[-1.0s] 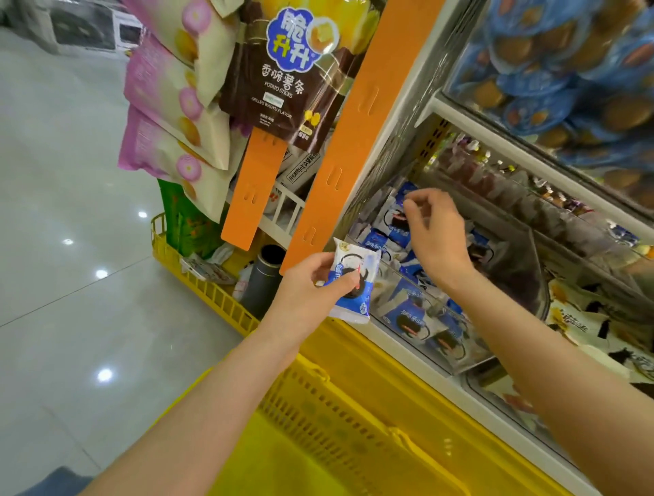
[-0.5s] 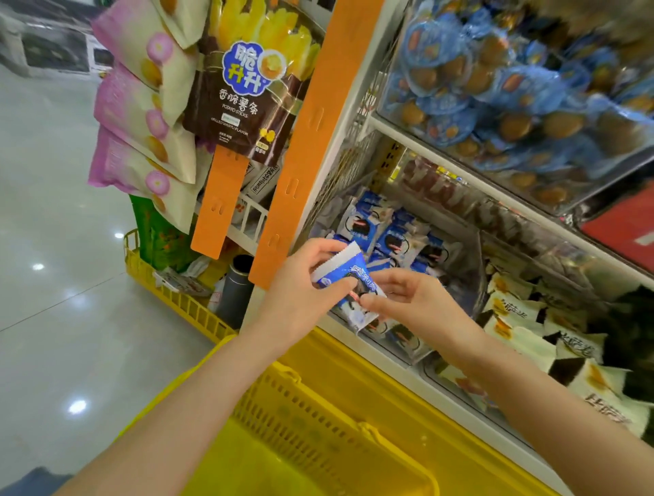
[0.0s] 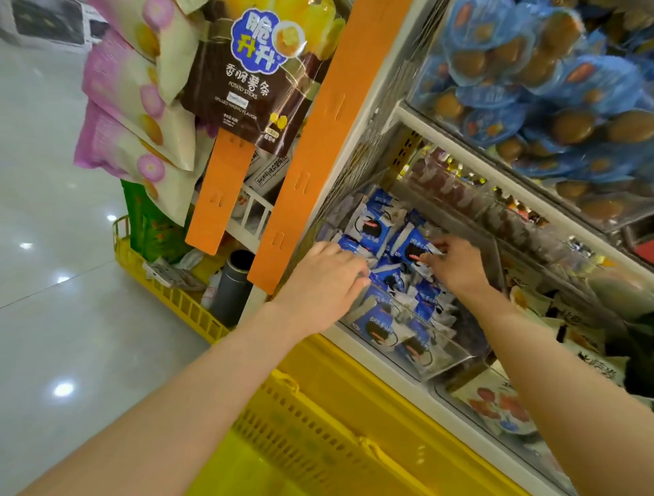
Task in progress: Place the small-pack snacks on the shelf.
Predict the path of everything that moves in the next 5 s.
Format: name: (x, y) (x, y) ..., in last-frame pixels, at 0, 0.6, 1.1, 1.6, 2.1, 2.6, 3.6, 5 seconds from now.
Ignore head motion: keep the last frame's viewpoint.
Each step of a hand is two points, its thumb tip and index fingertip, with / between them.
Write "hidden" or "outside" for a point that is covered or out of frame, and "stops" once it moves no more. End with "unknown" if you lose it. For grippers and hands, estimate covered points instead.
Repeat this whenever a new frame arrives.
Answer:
small blue-and-white cookie packet: hidden hidden hidden outside outside outside (248, 490) (295, 275)
small blue-and-white cookie packet: hidden hidden outside outside outside outside outside (309, 281)
small blue-and-white cookie packet: hidden hidden hidden outside outside outside outside (323, 293)
left hand: (372, 270)/(371, 267) (368, 272)/(370, 272) (357, 390)/(362, 373) outside outside outside outside/(259, 495) (325, 283)/(303, 271)
right hand: (421, 251)/(432, 240) (417, 249)/(417, 238) (390, 452)/(386, 424) outside outside outside outside (359, 231)/(370, 220)

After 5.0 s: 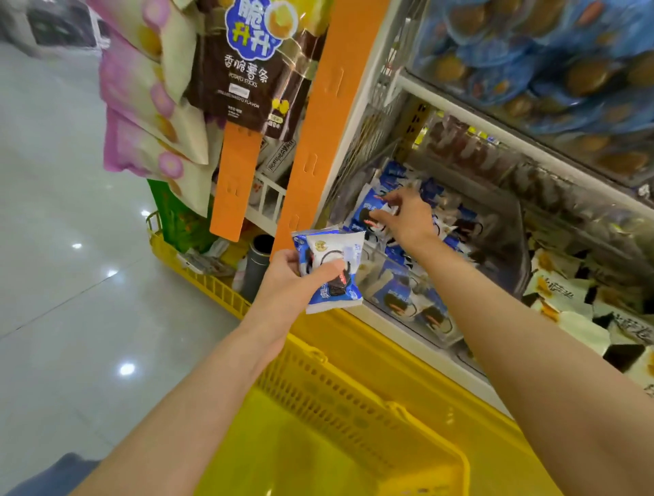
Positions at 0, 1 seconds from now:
small blue-and-white cookie packet: (310, 256) (400, 211)
small blue-and-white cookie packet: (320, 261) (391, 210)
small blue-and-white cookie packet: (335, 271) (448, 225)
left hand: (339, 261)/(318, 251) (381, 209)/(372, 188)
right hand: (372, 207)/(384, 195) (440, 231)/(449, 210)

